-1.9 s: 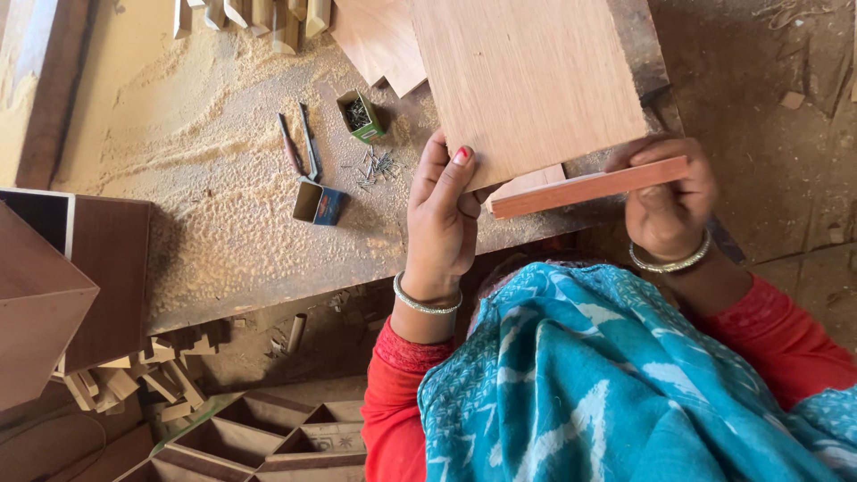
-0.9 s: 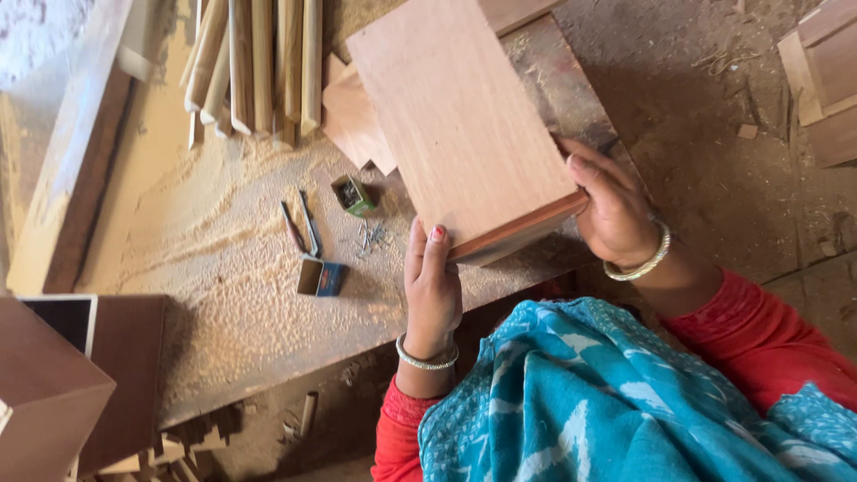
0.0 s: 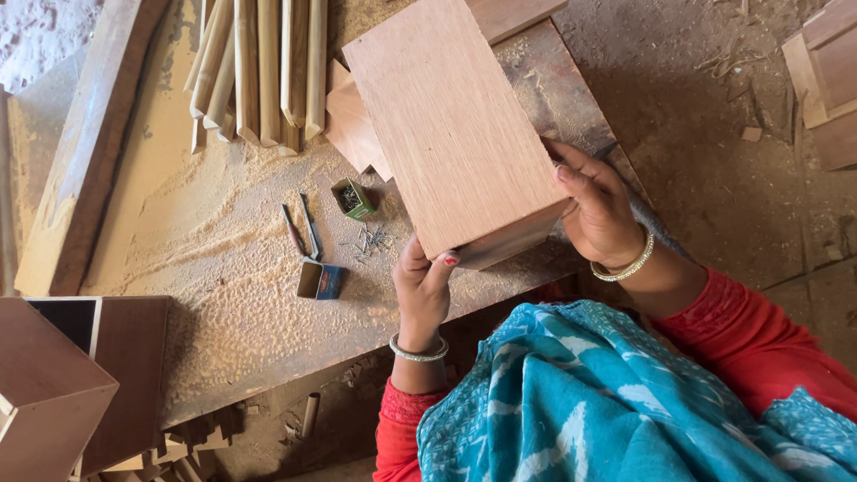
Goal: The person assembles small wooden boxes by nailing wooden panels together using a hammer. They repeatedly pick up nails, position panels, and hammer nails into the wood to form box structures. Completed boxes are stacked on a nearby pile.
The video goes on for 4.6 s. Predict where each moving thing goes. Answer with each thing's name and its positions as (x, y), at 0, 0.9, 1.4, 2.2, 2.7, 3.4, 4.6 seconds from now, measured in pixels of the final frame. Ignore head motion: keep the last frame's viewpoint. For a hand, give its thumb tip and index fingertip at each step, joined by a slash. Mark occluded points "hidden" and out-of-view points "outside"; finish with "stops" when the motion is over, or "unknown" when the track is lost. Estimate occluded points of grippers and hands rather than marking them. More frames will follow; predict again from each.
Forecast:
partly assembled plywood box: (453, 123) (490, 139) (504, 122) (442, 122) (451, 116) (453, 123) (437, 143)
reddish wooden side panel: (513, 240) (523, 231) (542, 217) (535, 240) (545, 234) (551, 245) (539, 257)
hammer with wooden handle: (649, 221) (649, 221) (649, 221) (649, 221) (609, 178) (668, 163) (564, 157)
left hand: (451, 251)/(447, 227) (411, 257)/(399, 253) (372, 242)/(373, 247) (530, 209)/(534, 199) (519, 210)/(519, 201) (533, 218)/(532, 209) (527, 223)/(527, 216)
right hand: (565, 171)/(536, 141) (602, 159)/(569, 124) (619, 142)/(586, 115) (557, 179)/(526, 146) (600, 205)/(618, 169) (680, 192)/(677, 160) (533, 187)/(542, 170)

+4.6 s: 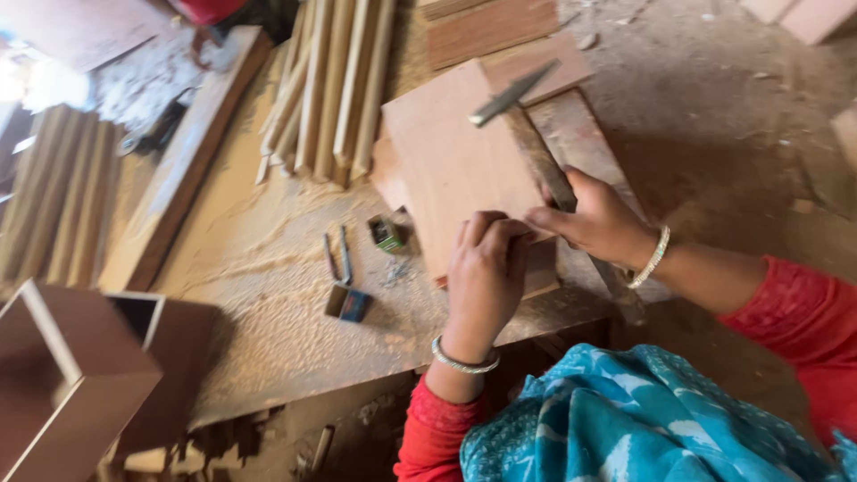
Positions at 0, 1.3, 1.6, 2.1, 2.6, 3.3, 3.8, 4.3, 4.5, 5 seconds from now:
partly assembled plywood box: (462, 167) (468, 160) (467, 159) (466, 159) (465, 158) (466, 159) (466, 160) (464, 163) (468, 156) (493, 142)
reddish wooden side panel: (536, 270) (506, 268) (506, 268) (506, 269) (507, 267) (506, 270) (508, 271) (505, 273) (524, 271) (529, 268)
hammer with wooden handle: (553, 181) (565, 184) (565, 182) (565, 180) (565, 178) (564, 180) (562, 181) (564, 186) (567, 185) (601, 270)
left hand: (525, 237)/(526, 230) (451, 255)/(429, 223) (452, 255)/(427, 224) (458, 255)/(426, 223) (449, 254)/(427, 225) (449, 253)/(430, 227) (452, 254)/(432, 229) (492, 259)/(448, 233) (523, 244)/(501, 219) (517, 246)/(506, 224)
right hand: (537, 213)/(548, 203) (535, 202)/(541, 196) (534, 205)/(540, 196) (535, 207)/(544, 197) (535, 207)/(544, 196) (534, 210)/(542, 199) (534, 209)/(543, 200) (531, 211)/(541, 204) (529, 214)/(537, 207) (590, 285)/(580, 287)

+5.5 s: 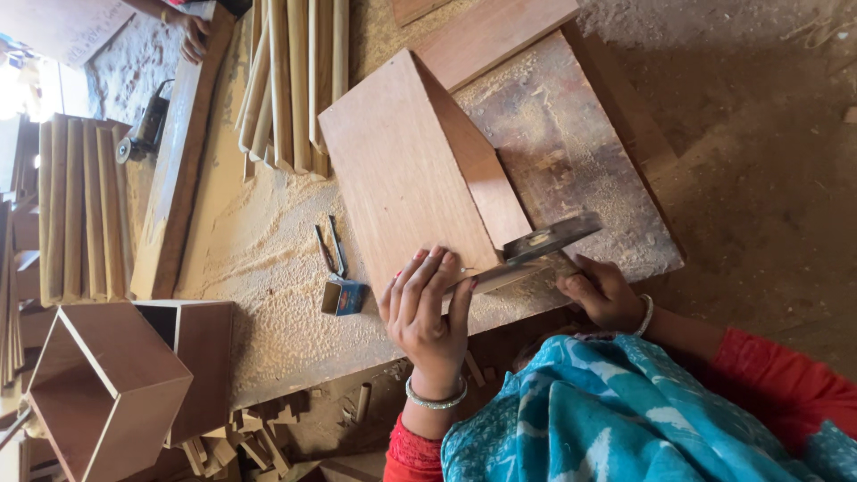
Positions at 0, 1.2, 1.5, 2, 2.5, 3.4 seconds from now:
partly assembled plywood box: (404, 174) (378, 218) stops
reddish wooden side panel: (495, 277) (514, 272) stops
hammer with wooden handle: (569, 268) (652, 216) (736, 207) (730, 176) (591, 240) (699, 200)
left hand: (472, 275)/(450, 256) (483, 284)/(459, 263) (483, 286)/(458, 263) (483, 286)/(459, 263) (479, 289)/(459, 267) (410, 297)/(403, 293)
right hand: (570, 282)/(565, 286) (619, 262)/(638, 228) (618, 273)/(647, 235) (631, 268)/(660, 230) (629, 272)/(658, 235) (693, 207)/(703, 242)

